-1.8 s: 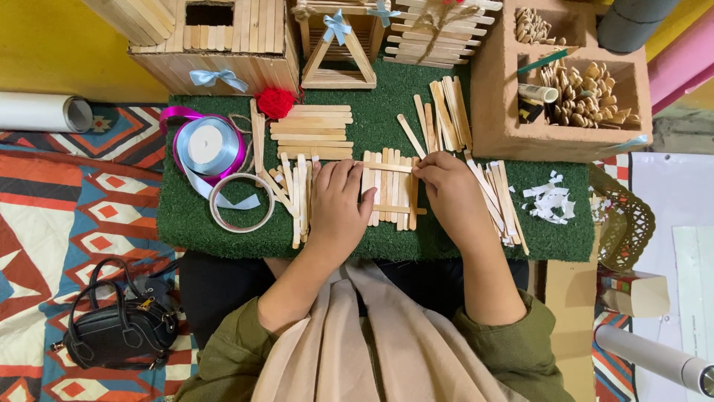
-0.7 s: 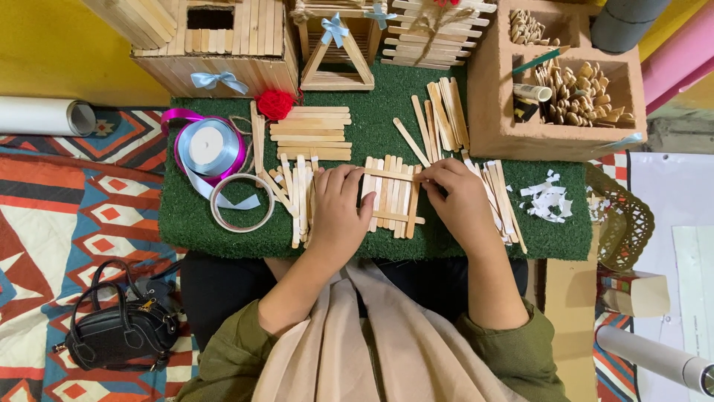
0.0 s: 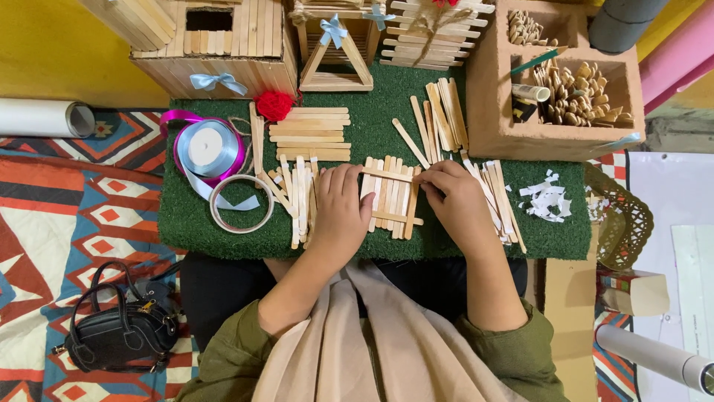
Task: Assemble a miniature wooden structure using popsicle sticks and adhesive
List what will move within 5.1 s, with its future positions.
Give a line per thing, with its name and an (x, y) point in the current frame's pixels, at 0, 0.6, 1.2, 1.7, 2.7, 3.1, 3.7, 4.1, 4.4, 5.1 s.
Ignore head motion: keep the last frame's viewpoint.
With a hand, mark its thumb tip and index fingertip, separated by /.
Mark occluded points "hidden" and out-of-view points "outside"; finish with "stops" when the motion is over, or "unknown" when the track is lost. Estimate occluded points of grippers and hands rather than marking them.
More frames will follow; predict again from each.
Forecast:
popsicle stick with taped ends: (302, 199) (302, 199) (302, 199) (302, 199) (302, 199) (302, 199) (302, 199) (306, 195) (307, 191) (378, 234)
left hand: (371, 193)/(361, 169) (370, 194)/(359, 170) (371, 183)/(361, 171) (367, 186)/(363, 174) (383, 204)/(378, 179) (374, 196)/(379, 171) (281, 201)/(288, 182) (316, 202)/(297, 176) (313, 199)/(301, 190) (386, 243)/(380, 232)
right hand: (425, 184)/(416, 179) (426, 185)/(417, 181) (420, 185)/(418, 182) (392, 174)/(413, 181) (405, 182)/(389, 171) (429, 180)/(414, 148) (439, 189)/(421, 176) (433, 200)/(414, 197) (428, 200)/(413, 199) (394, 220)/(400, 210)

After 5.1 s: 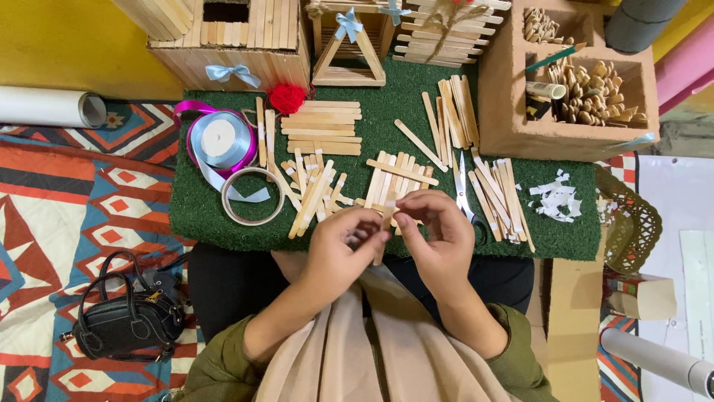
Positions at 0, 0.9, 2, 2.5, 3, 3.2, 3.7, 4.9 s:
popsicle stick with taped ends: (384, 228) (396, 227) (400, 237) (401, 235) (396, 248) (401, 259) (402, 252) (399, 250)
left hand: (391, 237)/(386, 226) (392, 231)/(396, 228) (403, 235)/(402, 238) (400, 242)/(403, 233) (395, 241)/(390, 241) (397, 249)/(391, 254) (401, 244)/(398, 238) (392, 243)/(394, 235)
right hand: (400, 214)/(407, 204) (411, 209)/(434, 199) (410, 218)/(444, 210) (411, 218)/(446, 217) (400, 228)/(428, 221) (400, 238)/(420, 229) (403, 235)/(423, 226) (401, 235)/(423, 220)

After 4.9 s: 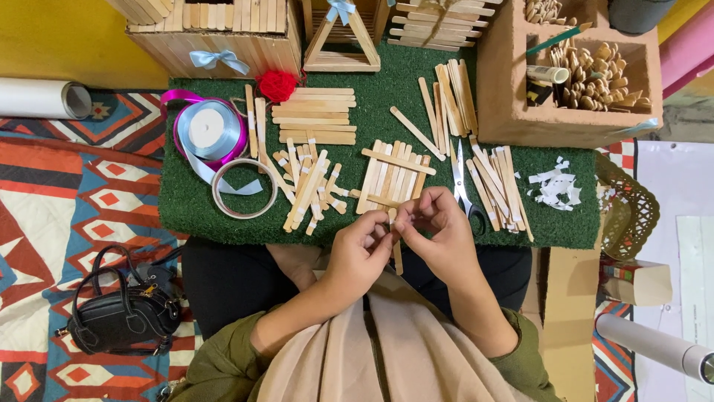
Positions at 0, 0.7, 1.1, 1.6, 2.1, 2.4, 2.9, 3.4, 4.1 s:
popsicle stick with taped ends: (396, 241) (395, 239) (392, 244) (388, 251) (367, 214) (363, 205) (356, 212) (364, 212) (367, 204)
left hand: (389, 234)/(390, 226) (392, 229)/(396, 223) (391, 221)/(395, 228) (391, 221)/(393, 237) (350, 194)/(359, 200) (346, 196)/(356, 183) (390, 218)/(382, 213) (392, 216)/(382, 217) (394, 219)/(389, 213)
right hand: (397, 226)/(420, 211) (398, 220)/(426, 210) (403, 223)/(425, 203) (397, 223)/(408, 209) (396, 238)/(400, 218) (393, 238)/(406, 216) (392, 222)/(401, 215) (394, 228)/(401, 221) (397, 231)/(416, 212)

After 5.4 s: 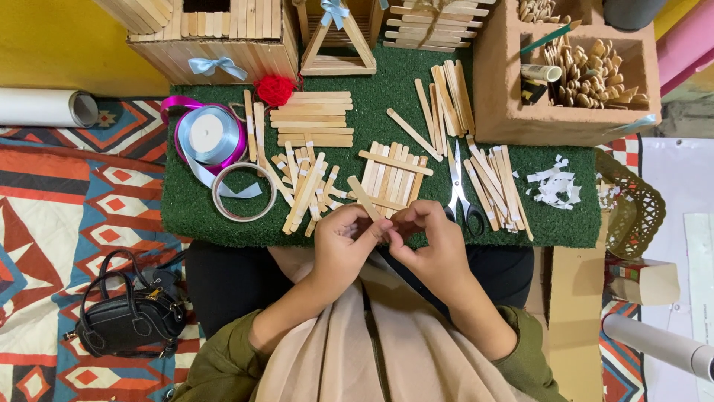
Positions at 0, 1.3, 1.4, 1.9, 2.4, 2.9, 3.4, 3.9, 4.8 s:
popsicle stick with taped ends: (369, 208) (368, 206) (368, 206) (368, 206) (367, 206) (365, 207) (385, 218) (398, 218) (399, 216)
left hand: (389, 216)/(383, 222) (388, 219)/(388, 213) (389, 219)/(387, 213) (388, 219)/(390, 207) (382, 217)/(385, 201) (371, 210)/(383, 207) (390, 221)/(398, 206) (393, 223)/(397, 224) (392, 218)/(399, 213)
right hand: (393, 231)/(410, 218) (397, 232)/(416, 216) (395, 232)/(414, 216) (395, 231)/(414, 219) (400, 226)/(422, 214) (588, 192)/(569, 185) (488, 195)/(488, 184) (403, 211)/(421, 206) (404, 210)/(438, 210)

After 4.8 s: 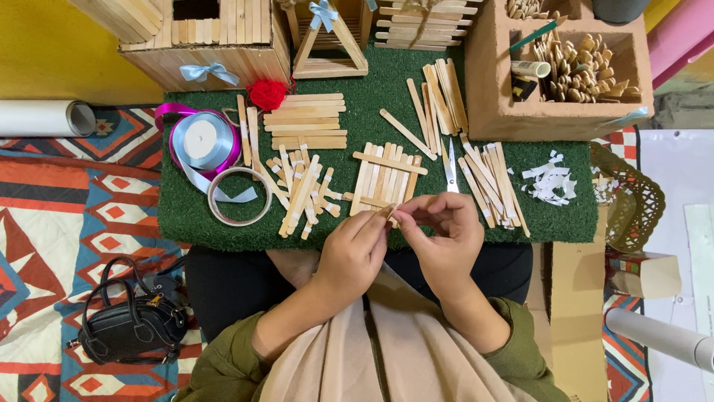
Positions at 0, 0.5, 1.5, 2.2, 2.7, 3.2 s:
popsicle stick with taped ends: (392, 219) (391, 219) (388, 224) (385, 226) (389, 286) (391, 246)
left hand: (385, 220)/(392, 216) (389, 222)/(398, 209) (388, 223)/(397, 216) (390, 229)/(397, 235) (397, 287)/(403, 299) (399, 245)/(405, 235)
right hand: (396, 212)/(430, 212) (393, 223)/(431, 238) (387, 225)/(426, 249) (384, 224)/(431, 226) (398, 274)/(408, 222) (418, 218)/(439, 205)

